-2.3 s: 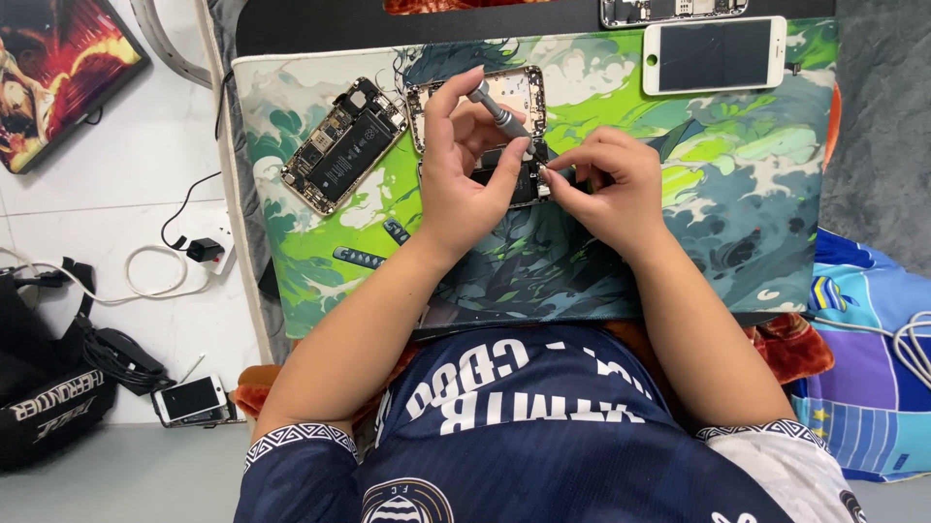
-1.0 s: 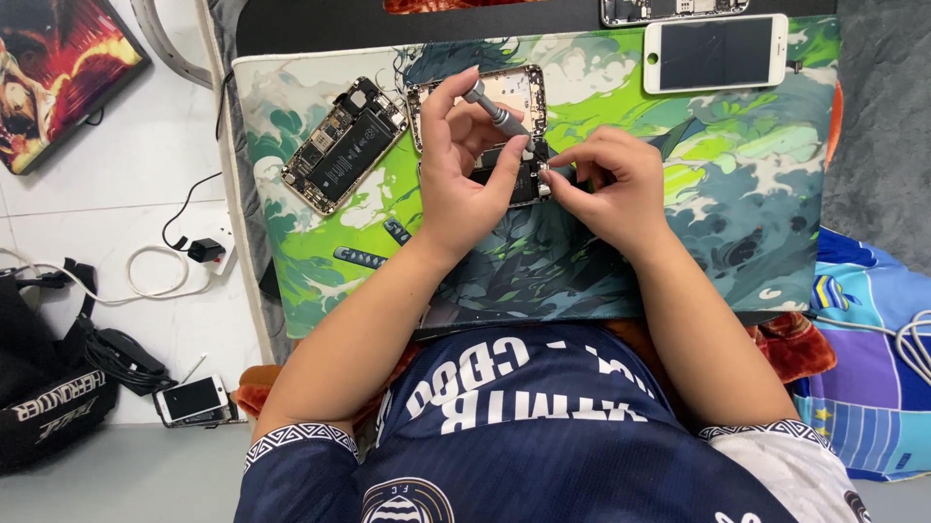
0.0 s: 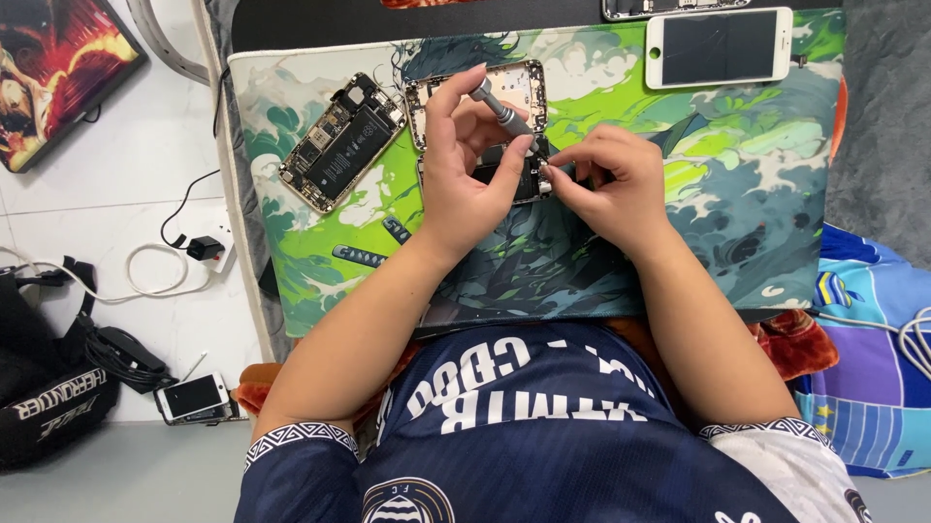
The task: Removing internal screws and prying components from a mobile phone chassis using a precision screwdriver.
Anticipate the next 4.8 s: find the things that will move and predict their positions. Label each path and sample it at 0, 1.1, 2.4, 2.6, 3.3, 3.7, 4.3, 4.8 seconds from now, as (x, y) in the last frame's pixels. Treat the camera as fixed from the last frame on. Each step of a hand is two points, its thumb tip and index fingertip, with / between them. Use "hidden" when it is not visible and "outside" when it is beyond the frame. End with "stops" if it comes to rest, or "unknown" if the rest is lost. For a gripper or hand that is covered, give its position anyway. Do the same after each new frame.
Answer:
grey precision screwdriver: (505, 113) (539, 132) (542, 136) (538, 131) stops
left hand: (526, 140)/(485, 77) (545, 151)/(542, 107) (547, 154)/(541, 108) (547, 154)/(533, 106) stops
right hand: (543, 164)/(551, 166) (542, 193)/(560, 161) (554, 164)/(564, 158) stops

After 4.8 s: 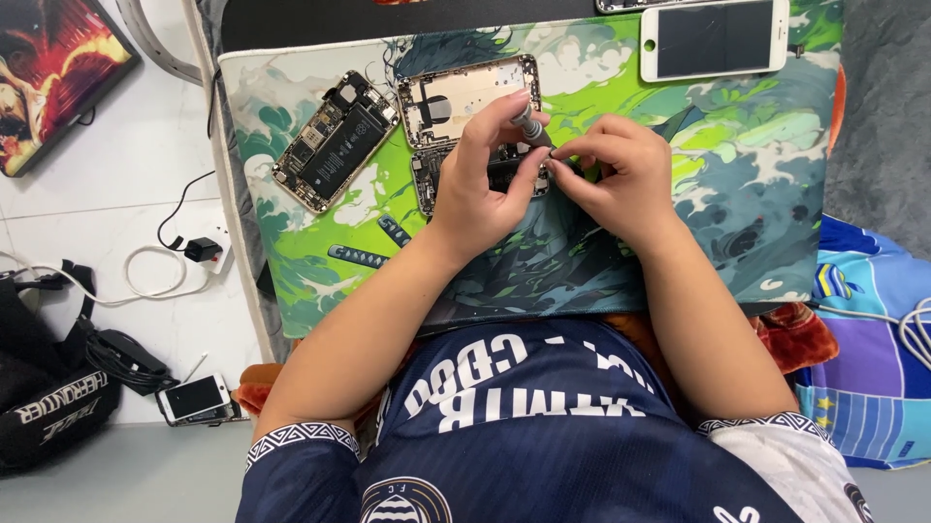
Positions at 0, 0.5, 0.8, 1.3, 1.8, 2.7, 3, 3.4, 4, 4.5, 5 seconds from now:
grey precision screwdriver: (529, 126) (514, 129) (523, 141) (527, 142) hidden hidden (537, 157) (475, 101) (442, 70) (443, 74) (492, 106)
left hand: (543, 152)/(522, 103) (524, 152)/(508, 104) (531, 157)/(530, 106) (532, 157)/(540, 109) (558, 154)/(554, 153) (563, 162)/(541, 170) (530, 156)/(542, 168) (489, 118)/(460, 67) (455, 89)/(423, 40) (457, 91)/(408, 40) (510, 123)/(458, 68)
right hand: (551, 156)/(555, 158) (536, 198)/(558, 150) (536, 200)/(553, 154) (535, 197)/(552, 156) (536, 189)/(561, 156) (535, 184)/(557, 162) (528, 191)/(556, 159) (526, 196)/(553, 160) (529, 180)/(555, 160) (544, 163)/(556, 156) (539, 154)/(550, 156)

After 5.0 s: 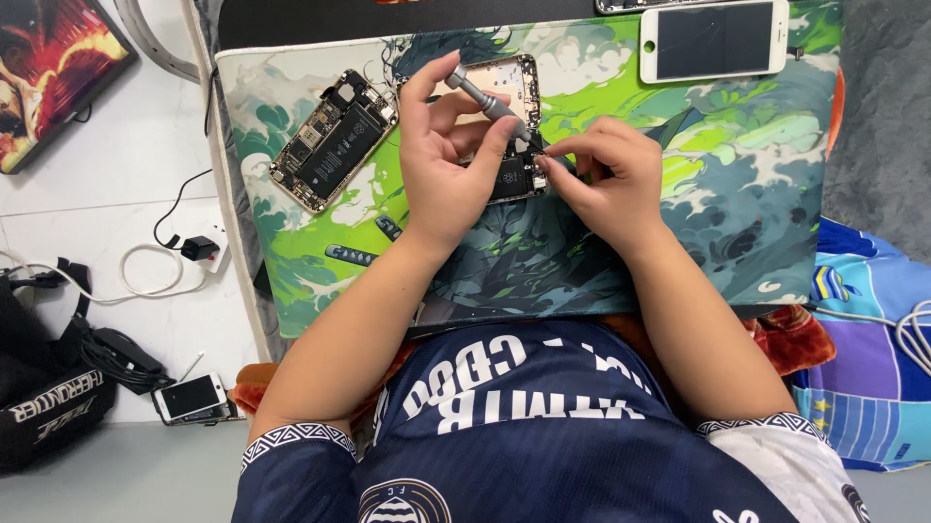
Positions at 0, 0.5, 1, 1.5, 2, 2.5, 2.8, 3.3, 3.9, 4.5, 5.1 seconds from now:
grey precision screwdriver: (492, 106) (490, 106) (492, 107) (493, 107) (484, 105) (533, 132) (535, 127) (536, 128) (538, 129) hidden hidden
left hand: (510, 123)/(458, 67) (510, 123)/(458, 68) (511, 123)/(462, 67) (512, 124)/(465, 70) (502, 121)/(451, 68) (540, 149)/(532, 107) (540, 143)/(538, 99) (541, 145)/(539, 101) (544, 145)/(542, 103) (555, 141)/(577, 146) (577, 146)/(569, 146)
right hand: (538, 154)/(550, 156) (540, 154)/(550, 159) (542, 153)/(549, 155) (541, 154)/(548, 156) (548, 176)/(557, 144) (527, 196)/(557, 158) (527, 195)/(556, 164) (529, 189)/(556, 163) (531, 188)/(556, 161) (545, 185)/(577, 171) (545, 183)/(572, 171)

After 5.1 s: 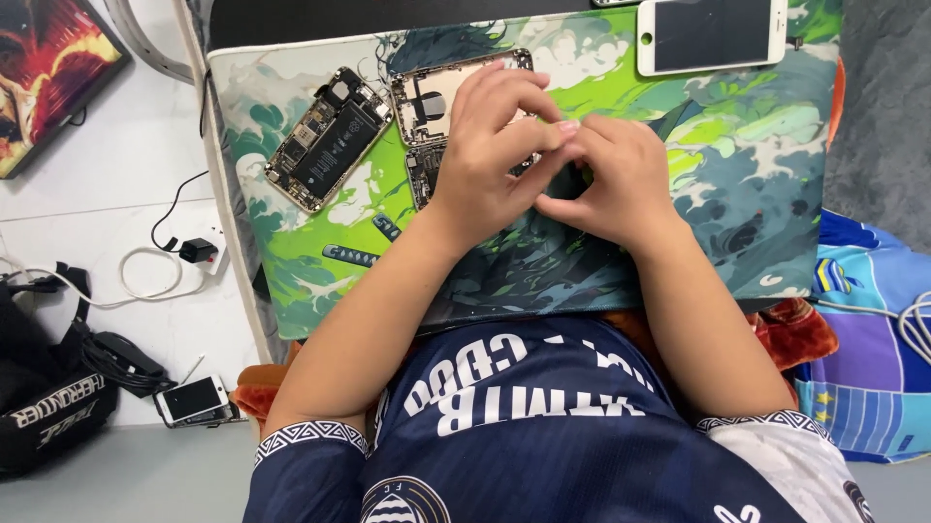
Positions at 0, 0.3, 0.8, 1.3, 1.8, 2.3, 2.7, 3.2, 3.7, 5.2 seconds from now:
grey precision screwdriver: hidden hidden (420, 51) (412, 43) (441, 56) (474, 85) (496, 97) (511, 111) (509, 111) (513, 163)
left hand: (574, 141)/(565, 141) (546, 135)/(569, 136) (439, 69)/(396, 12) (438, 59)/(381, 13) (463, 76)/(418, 16) (499, 100)/(437, 47) (520, 114)/(465, 58) (533, 132)/(489, 79) (532, 134)/(487, 83) (528, 179)/(516, 129)
right hand: (543, 179)/(570, 166) (540, 180)/(567, 161) (520, 192)/(550, 157) (520, 192)/(550, 157) (520, 193)/(550, 158) (536, 152)/(553, 141) (546, 144)/(553, 144) (545, 146)/(553, 145) (545, 147)/(554, 137) (529, 202)/(555, 157)

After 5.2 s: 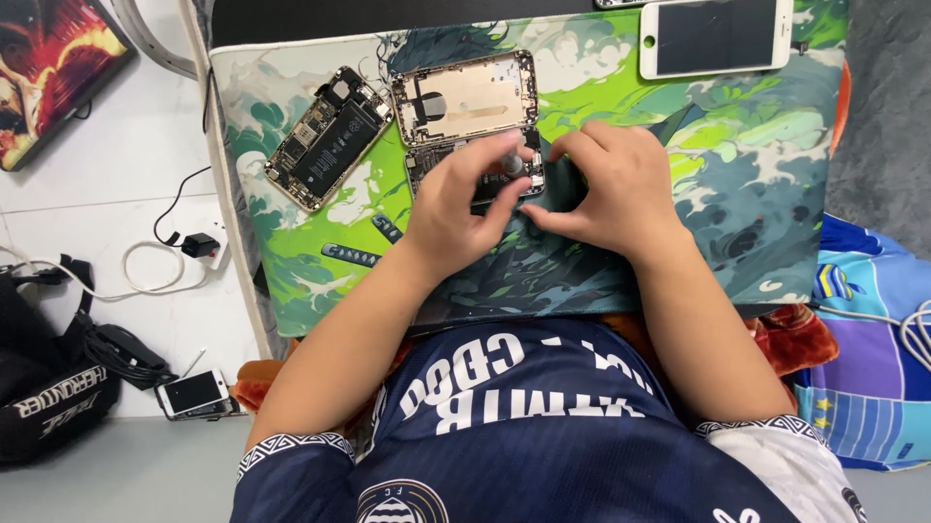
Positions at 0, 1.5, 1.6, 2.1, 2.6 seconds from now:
grey precision screwdriver: (512, 166) hidden hidden hidden (515, 143)
left hand: (527, 182)/(515, 133) (557, 194)/(571, 198) (564, 199)/(569, 199) (550, 186)/(576, 161) (495, 140)/(480, 114)
right hand: (529, 204)/(555, 159) (536, 189)/(552, 156) (537, 188)/(551, 155) (534, 197)/(553, 161) (557, 158)/(562, 153)

